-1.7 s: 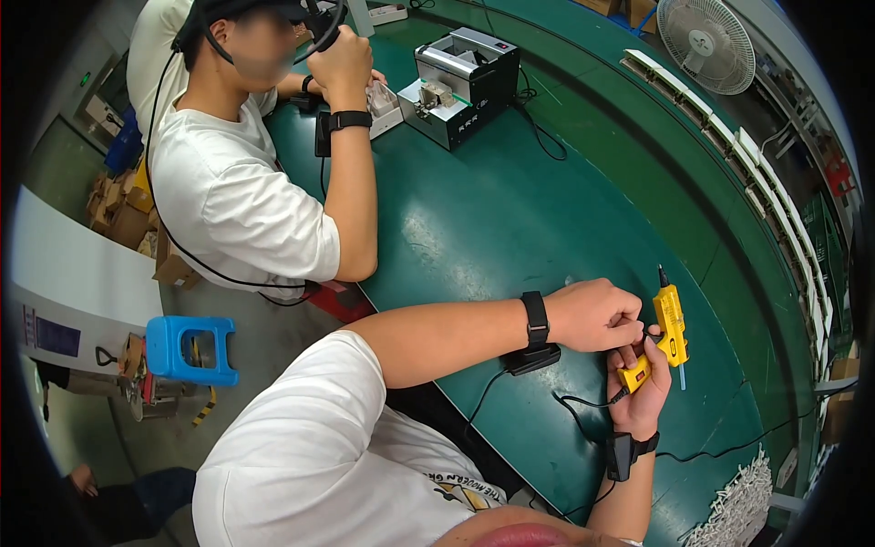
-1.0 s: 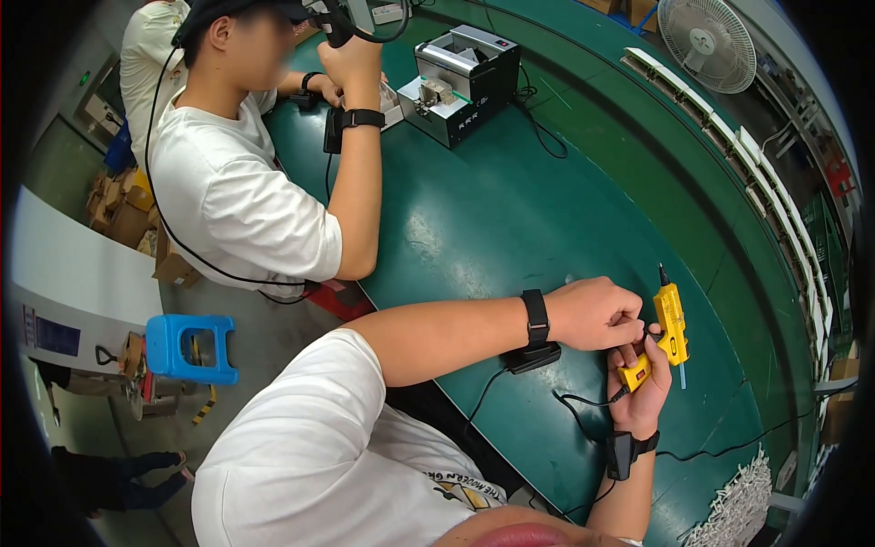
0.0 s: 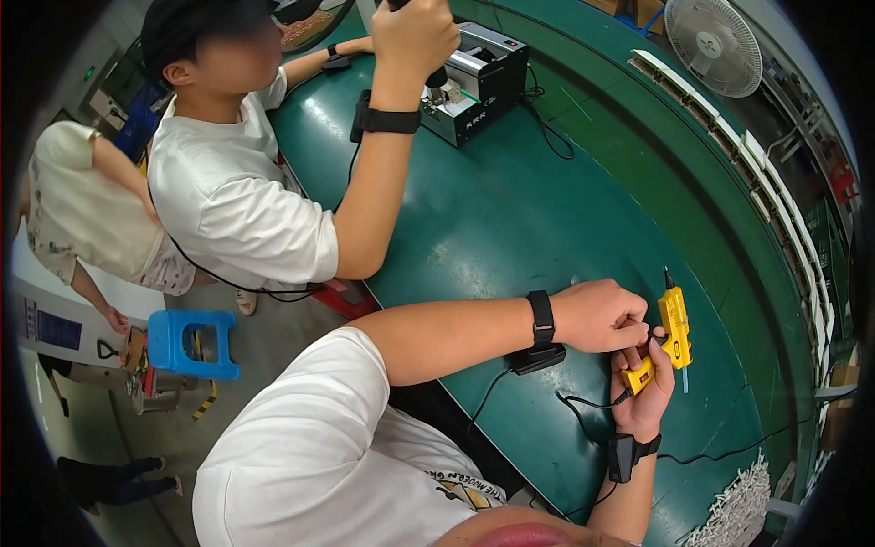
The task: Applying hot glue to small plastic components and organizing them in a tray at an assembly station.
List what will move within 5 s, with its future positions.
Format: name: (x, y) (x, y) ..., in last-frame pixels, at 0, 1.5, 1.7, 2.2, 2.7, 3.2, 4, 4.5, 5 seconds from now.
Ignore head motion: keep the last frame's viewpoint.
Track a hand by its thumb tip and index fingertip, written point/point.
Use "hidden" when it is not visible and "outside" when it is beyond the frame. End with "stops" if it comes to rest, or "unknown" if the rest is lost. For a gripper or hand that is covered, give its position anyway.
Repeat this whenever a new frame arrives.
left hand: (641, 333)/(620, 332) (642, 333)/(626, 330) (636, 319)/(623, 322) (631, 313)/(614, 321) (629, 310)/(616, 319) (622, 335)/(614, 330) (615, 333)/(618, 327) (612, 336)/(615, 329) (602, 321)/(601, 316)
right hand: (655, 341)/(656, 325) (654, 344)/(657, 328) (649, 332)/(652, 317) (649, 342)/(653, 327) (649, 340)/(652, 325) (639, 341)/(651, 326) (633, 343)/(647, 325) (630, 343)/(643, 324) (626, 337)/(633, 320)

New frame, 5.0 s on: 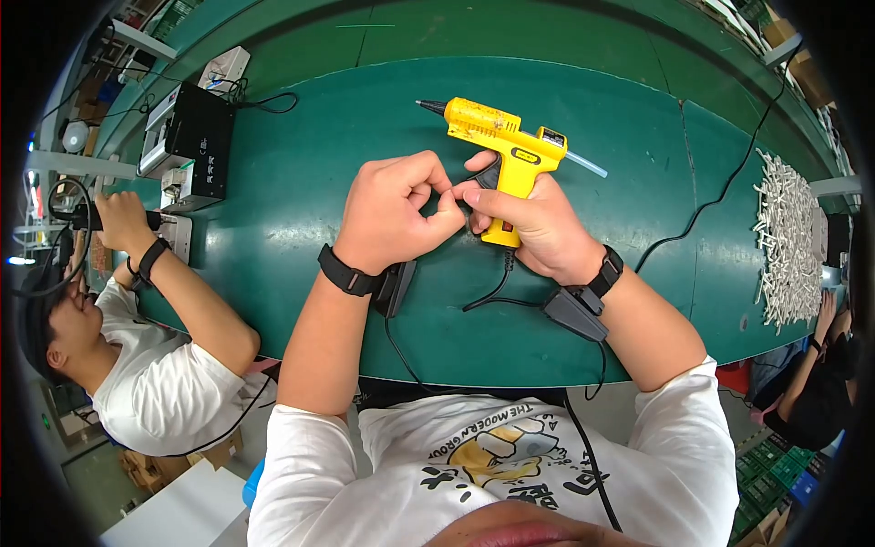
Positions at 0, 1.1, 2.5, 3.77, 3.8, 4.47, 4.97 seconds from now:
left hand: (442, 197)/(434, 196) (434, 177)/(432, 176) (458, 204)/(453, 197) (430, 173)/(425, 171) (430, 173)/(425, 171) (435, 181)/(428, 176) (452, 185)/(445, 185)
right hand: (471, 193)/(472, 164) (478, 180)/(479, 154) (478, 199)/(482, 164) (476, 179)/(474, 149) (476, 178)/(474, 148) (469, 173)/(472, 142) (475, 178)/(476, 144)

